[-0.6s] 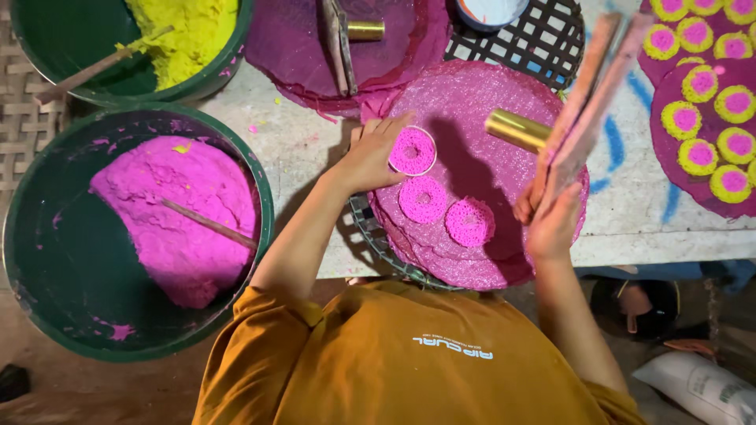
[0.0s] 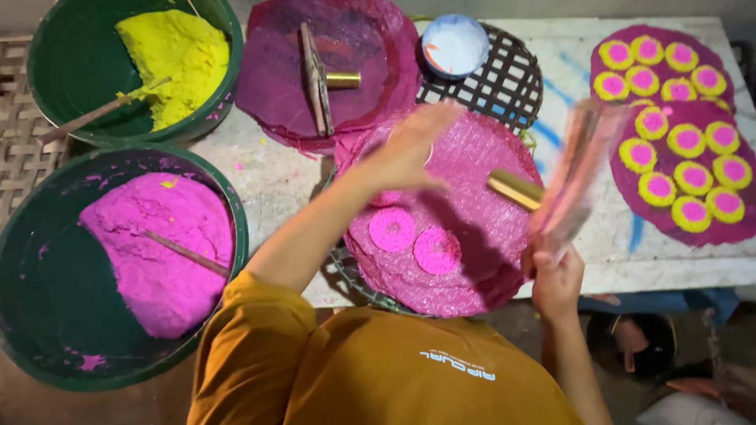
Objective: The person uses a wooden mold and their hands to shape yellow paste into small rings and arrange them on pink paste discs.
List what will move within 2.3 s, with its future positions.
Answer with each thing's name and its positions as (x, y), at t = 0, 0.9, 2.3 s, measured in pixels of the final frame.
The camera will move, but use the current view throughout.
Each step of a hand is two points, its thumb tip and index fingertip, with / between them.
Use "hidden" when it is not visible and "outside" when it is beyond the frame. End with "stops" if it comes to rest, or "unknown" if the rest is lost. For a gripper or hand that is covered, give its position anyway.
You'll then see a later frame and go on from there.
wooden dough press with brass tube: (567, 187) (343, 377) (68, 257)
left hand: (449, 188)/(461, 109) (318, 369)/(330, 327) (98, 295)/(95, 274)
right hand: (544, 245)/(536, 248) (424, 352)/(433, 325) (161, 240)/(112, 227)

